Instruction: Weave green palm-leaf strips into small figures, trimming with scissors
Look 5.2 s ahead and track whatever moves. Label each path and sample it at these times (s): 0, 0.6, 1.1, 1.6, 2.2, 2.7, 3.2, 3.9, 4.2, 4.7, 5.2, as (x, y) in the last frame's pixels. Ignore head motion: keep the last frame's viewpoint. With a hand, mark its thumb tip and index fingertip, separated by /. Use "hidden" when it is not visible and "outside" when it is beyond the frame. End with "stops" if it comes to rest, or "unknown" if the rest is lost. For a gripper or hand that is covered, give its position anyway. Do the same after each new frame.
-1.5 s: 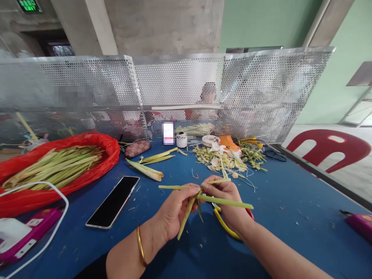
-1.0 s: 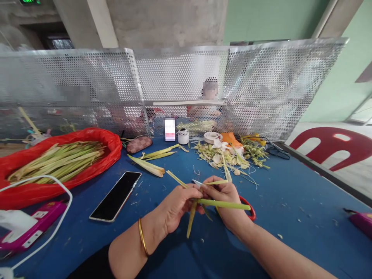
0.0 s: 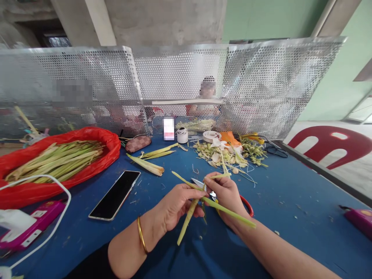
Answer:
woven green palm-leaf figure: (199, 196) (188, 173) (193, 180) (190, 176) (190, 179) (184, 178) (202, 211) (205, 207) (202, 199) (193, 183) (197, 191)
left hand: (207, 193)/(209, 196) (194, 178)/(194, 172) (200, 183)/(198, 175) (198, 179)/(196, 175) (198, 175)/(202, 181) (195, 175)/(196, 179) (213, 202)/(214, 217) (216, 208)/(211, 221) (210, 189)/(212, 202) (197, 178)/(201, 183) (204, 184)/(206, 189)
right hand: (203, 177)/(206, 183) (193, 188)/(194, 193) (187, 197)/(192, 206) (192, 191)/(198, 195) (200, 182)/(199, 183) (203, 182)/(202, 189) (203, 183)/(205, 190) (204, 182)/(205, 190) (207, 172)/(206, 178) (198, 184)/(198, 179) (202, 179)/(206, 189)

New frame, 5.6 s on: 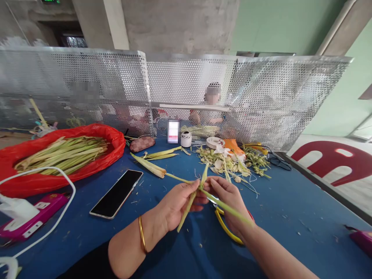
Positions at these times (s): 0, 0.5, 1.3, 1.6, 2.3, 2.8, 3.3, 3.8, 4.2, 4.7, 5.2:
left hand: (202, 181)/(206, 187) (207, 190)/(205, 182) (205, 185)/(204, 181) (204, 184)/(203, 182) (207, 185)/(207, 181) (204, 181)/(202, 179) (204, 184)/(202, 183) (204, 184)/(204, 187) (206, 188)/(201, 191) (205, 187)/(210, 187) (207, 188)/(210, 190)
right hand: (207, 181)/(206, 187) (193, 195)/(193, 200) (199, 197)/(195, 207) (197, 199)/(194, 208) (203, 194)/(206, 207) (200, 195)/(201, 205) (206, 196)/(202, 199) (204, 186)/(201, 184) (205, 190)/(203, 198) (205, 188)/(207, 195) (205, 189)/(206, 197)

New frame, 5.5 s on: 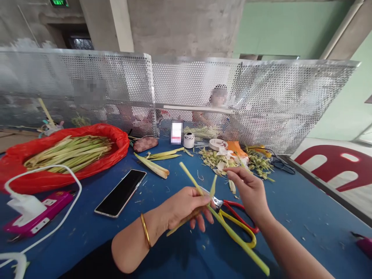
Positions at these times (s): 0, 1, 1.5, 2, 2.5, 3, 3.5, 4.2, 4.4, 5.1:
woven green palm-leaf figure: (207, 202) (194, 190) (191, 184) (198, 195) (206, 194) (195, 180) (207, 190) (201, 185) (201, 185) (206, 190)
left hand: (214, 196)/(216, 208) (198, 181)/(202, 187) (191, 178)/(197, 180) (202, 180)/(206, 187) (208, 192)/(214, 197) (203, 181)/(202, 181) (210, 192)/(204, 191) (205, 186)/(204, 189) (205, 187)/(205, 191) (207, 194)/(209, 193)
right hand: (224, 174)/(221, 174) (204, 208)/(198, 206) (200, 209)/(198, 212) (204, 208)/(198, 210) (207, 188)/(213, 197) (213, 186)/(210, 193) (213, 190)/(209, 193) (217, 191)/(212, 190) (218, 195)/(210, 191) (213, 190)/(220, 202)

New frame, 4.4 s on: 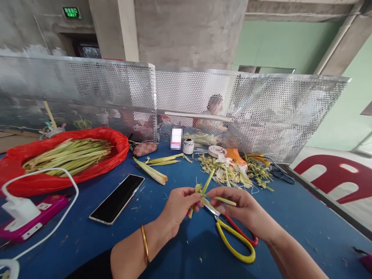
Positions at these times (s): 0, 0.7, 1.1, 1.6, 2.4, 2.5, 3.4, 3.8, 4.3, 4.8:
woven green palm-leaf figure: (200, 192) (204, 197) (206, 202) (208, 206) (208, 215) (208, 213) (208, 205) (197, 191) (197, 191) (205, 196)
left hand: (204, 195)/(204, 198) (206, 202)/(208, 202) (206, 207)/(208, 211) (209, 212)/(209, 220) (222, 225)/(213, 237) (221, 223)/(212, 236) (214, 208)/(216, 215) (205, 188)/(204, 189) (204, 187)/(204, 189) (208, 192)/(210, 192)
right hand: (217, 203)/(209, 199) (212, 198)/(219, 211) (211, 202)/(212, 205) (211, 199)/(213, 207) (208, 201)/(210, 213) (207, 201)/(210, 213) (210, 192)/(214, 203) (194, 212)/(194, 219) (189, 217)/(187, 232) (194, 208)/(193, 231)

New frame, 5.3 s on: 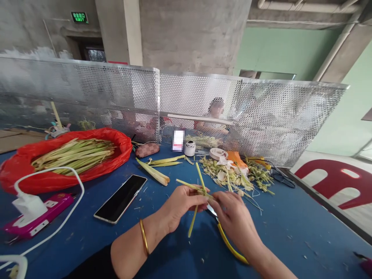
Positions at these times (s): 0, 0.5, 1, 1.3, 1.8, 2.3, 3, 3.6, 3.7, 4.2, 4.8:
woven green palm-leaf figure: (203, 191) (200, 189) (208, 201) (209, 205) (210, 209) (204, 191) (211, 217) (215, 219) (212, 212) (201, 198) (204, 194)
left hand: (211, 197)/(210, 193) (206, 190)/(205, 193) (213, 193)/(213, 210) (214, 205)/(215, 215) (218, 211)/(217, 219) (206, 192)/(207, 187) (220, 212)/(215, 226) (222, 217)/(216, 232) (216, 203)/(217, 218) (209, 194)/(208, 200) (206, 189)/(206, 192)
right hand: (212, 199)/(212, 205) (210, 202)/(215, 218) (215, 192)/(212, 198) (214, 193)/(213, 202) (217, 188)/(215, 196) (204, 206)/(208, 218) (214, 198)/(213, 199) (217, 195)/(216, 203) (224, 190)/(219, 190) (209, 201)/(213, 215) (208, 198)/(205, 201)

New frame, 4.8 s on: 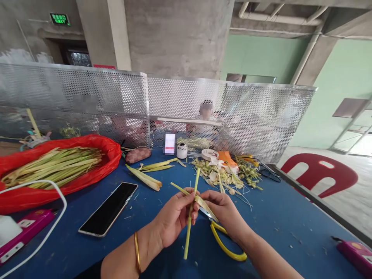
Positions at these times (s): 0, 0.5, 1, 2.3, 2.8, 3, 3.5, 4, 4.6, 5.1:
woven green palm-leaf figure: (194, 197) (196, 202) (196, 201) (188, 198) (198, 193) (201, 189) (201, 195) (192, 197) (201, 219) (186, 209)
left hand: (195, 192)/(196, 195) (200, 197)/(203, 204) (197, 198)/(202, 200) (190, 195)/(193, 193) (200, 207)/(203, 187) (196, 205)/(202, 187) (198, 206)/(203, 190) (195, 193)/(195, 191) (216, 234)/(213, 241) (194, 197)/(196, 203)
right hand: (198, 201)/(196, 204) (202, 200)/(205, 213) (198, 202)/(200, 211) (202, 199)/(202, 206) (196, 203)/(197, 214) (203, 196)/(203, 211) (204, 200)/(206, 213) (197, 206)/(201, 220) (200, 209)/(202, 213) (192, 230)/(184, 234)

